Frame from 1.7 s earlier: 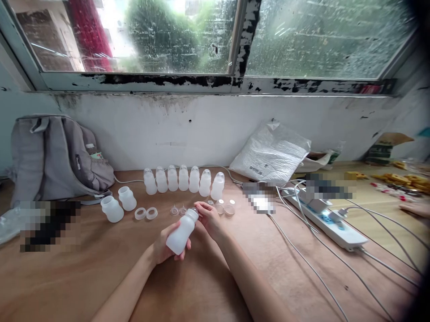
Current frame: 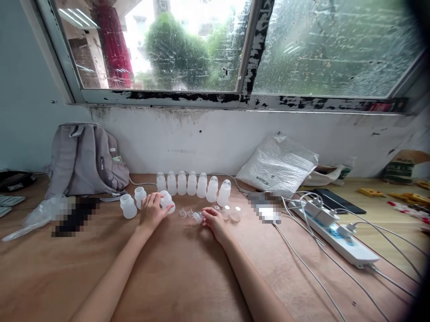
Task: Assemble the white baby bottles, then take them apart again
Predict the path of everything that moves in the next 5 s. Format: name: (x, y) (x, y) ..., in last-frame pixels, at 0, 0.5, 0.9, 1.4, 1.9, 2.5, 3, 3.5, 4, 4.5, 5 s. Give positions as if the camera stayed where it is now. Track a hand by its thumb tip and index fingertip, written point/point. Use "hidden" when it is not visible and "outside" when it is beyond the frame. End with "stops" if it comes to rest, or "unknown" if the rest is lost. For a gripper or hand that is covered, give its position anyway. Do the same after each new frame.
white baby bottle body: (166, 202) (153, 191) stops
white screw ring: (198, 217) (197, 217) (197, 217) (192, 216) (188, 219) (187, 225) (180, 220) (172, 213) stops
clear silicone nipple: (202, 216) (202, 216) (201, 216) (197, 216) (192, 218) (191, 223) (198, 213) stops
left hand: (171, 204)/(164, 196) (156, 191)/(151, 187) (157, 192)/(151, 186) (190, 217)/(188, 204) (190, 226)/(189, 215) (191, 231)/(189, 221) (183, 224)/(182, 214) (173, 217)/(171, 209) (171, 215)/(168, 206) (192, 231)/(194, 222) (193, 231)/(193, 217)
right hand: (204, 211)/(204, 210) (202, 213)/(202, 212) (201, 212)/(202, 212) (201, 214)/(201, 213) (193, 217)/(192, 217) (190, 221)/(191, 221) (198, 214)/(199, 210) (203, 217)/(200, 210) (203, 216)/(201, 210) (203, 218)/(201, 218) (202, 219)/(197, 216)

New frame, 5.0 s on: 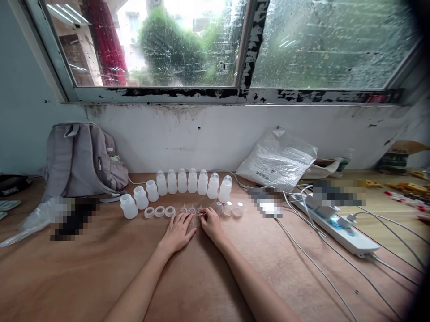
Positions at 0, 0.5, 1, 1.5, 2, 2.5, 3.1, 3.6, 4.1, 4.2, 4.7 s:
white baby bottle body: (162, 184) (162, 184) (162, 184) (163, 186) (180, 217) (198, 227) (199, 238) (200, 239) (200, 230) (200, 229) (189, 219)
white screw ring: (161, 176) (161, 176) (167, 185) (175, 196) (183, 208) (203, 216) (207, 219) (207, 219) (208, 221) (208, 221) (195, 210)
clear silicone nipple: hidden hidden hidden hidden hidden hidden (209, 214) (209, 213) (212, 216) (213, 216) (200, 205)
clear bottle cap: (160, 173) (160, 173) (160, 173) (164, 179) (184, 205) (206, 211) (209, 213) (209, 212) (220, 208) stops
left hand: (195, 229)/(195, 215) (196, 226)/(194, 213) (164, 182)/(163, 172) (167, 182)/(165, 177) (186, 219)/(179, 203) (203, 235)/(200, 223) (200, 231)/(208, 236) (201, 230)/(211, 237) (203, 238)/(201, 222) (201, 236)/(199, 220) (193, 225)/(188, 213)
right hand: (204, 216)/(199, 214) (203, 217)/(198, 213) (203, 216)/(198, 213) (204, 217)/(198, 212) (204, 212)/(200, 210) (206, 205)/(200, 205) (207, 204)/(204, 211) (208, 203)/(206, 207) (215, 200)/(213, 205) (218, 200)/(217, 204) (217, 203)/(220, 203)

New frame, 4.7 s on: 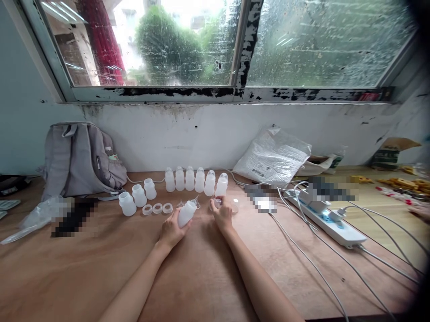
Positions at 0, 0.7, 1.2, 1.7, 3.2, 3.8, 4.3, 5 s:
white baby bottle body: (186, 215) (188, 216) (193, 231) (185, 225) (161, 185) stops
white screw ring: (192, 206) (193, 206) (198, 214) (192, 206) (189, 219) (188, 218) (184, 216) (180, 219)
clear silicone nipple: (196, 201) (197, 200) (197, 200) (197, 201) (192, 217) (191, 217) (188, 216) (185, 220)
clear bottle cap: (218, 204) (215, 209) (217, 214) stops
left hand: (190, 220)/(185, 209) (193, 222)/(187, 210) (197, 231)/(200, 229) (183, 216)/(195, 220) (166, 185)/(162, 175) (161, 188)/(161, 170) (185, 223)/(186, 211) (182, 226)/(183, 216)
right hand: (213, 199)/(216, 199) (209, 201)/(208, 201) (195, 206)/(201, 214) (205, 198)/(200, 202) (191, 213)/(188, 214) (187, 217)/(188, 215) (189, 215)/(187, 212) (191, 222)/(187, 218)

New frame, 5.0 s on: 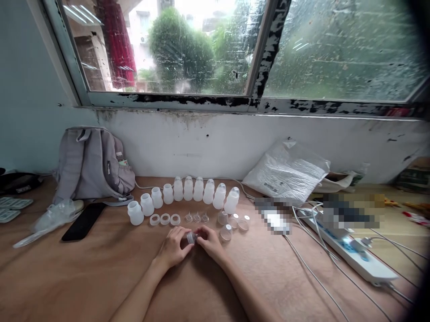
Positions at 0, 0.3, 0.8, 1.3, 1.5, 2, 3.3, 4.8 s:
white baby bottle body: (178, 191) (178, 191) (178, 191) (178, 191) (178, 191) (178, 191) (178, 236) (199, 263)
white screw ring: (190, 238) (170, 228) (152, 230) (152, 230) (152, 230) hidden (152, 230) (152, 230)
white screw ring: (178, 182) (178, 182) (178, 182) (178, 182) (178, 182) (178, 182) hidden (213, 242)
clear silicone nipple: (194, 237) (194, 231) (189, 231) (190, 227) stops
clear bottle cap: (178, 179) (178, 179) (178, 179) (178, 179) (178, 179) (178, 179) (176, 223) (221, 235)
left hand: (191, 244)/(193, 232) (172, 233)/(171, 220) (155, 231)/(147, 220) (156, 232)/(150, 221) (156, 232)/(149, 221) (166, 222)/(167, 213) (181, 230)/(180, 220) (201, 257)/(214, 254)
right hand: (200, 238)/(195, 234) (196, 235)/(195, 229) (192, 232)/(190, 228) (191, 227)/(190, 224) (191, 226)/(192, 222) (211, 230)/(210, 227) (240, 222)/(239, 220) (213, 228)/(219, 239)

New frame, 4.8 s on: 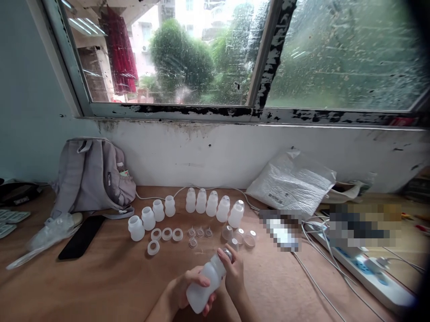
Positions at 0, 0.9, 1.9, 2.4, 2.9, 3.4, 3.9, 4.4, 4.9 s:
white baby bottle body: (204, 286) (209, 288) (210, 283) (212, 285) (197, 289) (196, 278) (198, 279) (201, 286) (193, 285)
white screw ring: (218, 264) (224, 265) (220, 261) (221, 264) (210, 265) (205, 254) (206, 256) (211, 262) (205, 257)
clear silicone nipple: (225, 257) (230, 257) (224, 253) (225, 254) (214, 256) (208, 245) (209, 247) (214, 255) (210, 250)
clear bottle cap: (226, 256) (231, 256) (225, 251) (226, 252) (251, 243) (247, 245) (243, 247) stops
left hand: (207, 283)/(220, 278) (213, 284)/(225, 282) (215, 282)/(223, 274) (223, 290)/(221, 276) (200, 276)/(214, 273) (200, 268)/(209, 261) (202, 270)/(210, 261) (211, 280)/(213, 273) (189, 265)/(206, 280)
right hand: (218, 249)/(225, 261) (225, 250)/(229, 262) (222, 244)/(228, 257) (223, 243)/(228, 258) (252, 236)/(247, 244) (241, 239)/(247, 238) (249, 236)/(251, 238) (204, 254)/(210, 263) (209, 262)/(205, 247)

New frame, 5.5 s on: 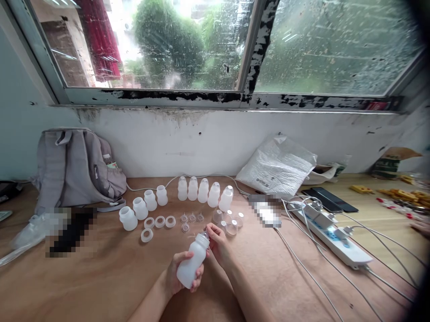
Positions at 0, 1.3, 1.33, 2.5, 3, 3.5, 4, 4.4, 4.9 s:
white baby bottle body: (191, 264) (182, 233) (182, 233) (172, 192) stops
white screw ring: (202, 241) (196, 234) (196, 235) (193, 246) (191, 245) (191, 242) (185, 247) (164, 234) (158, 232)
clear silicone nipple: (206, 233) (201, 232) (201, 232) (196, 244) (195, 244) (195, 241) (191, 246) (196, 230) (194, 226)
left hand: (192, 251)/(208, 255) (183, 235)/(180, 219) (184, 235)/(181, 219) (177, 189)/(176, 184) (178, 185)/(178, 178) (191, 249)/(192, 233) (188, 251)/(187, 242) (164, 237)/(163, 229) (160, 236)/(157, 226)
right hand: (208, 227)/(208, 234) (204, 229)/(202, 228) (203, 229)/(201, 228) (194, 245)/(190, 241) (191, 245)/(192, 243) (195, 240)/(194, 245) (189, 242)/(196, 246) (199, 232)/(197, 227) (197, 228)/(196, 226)

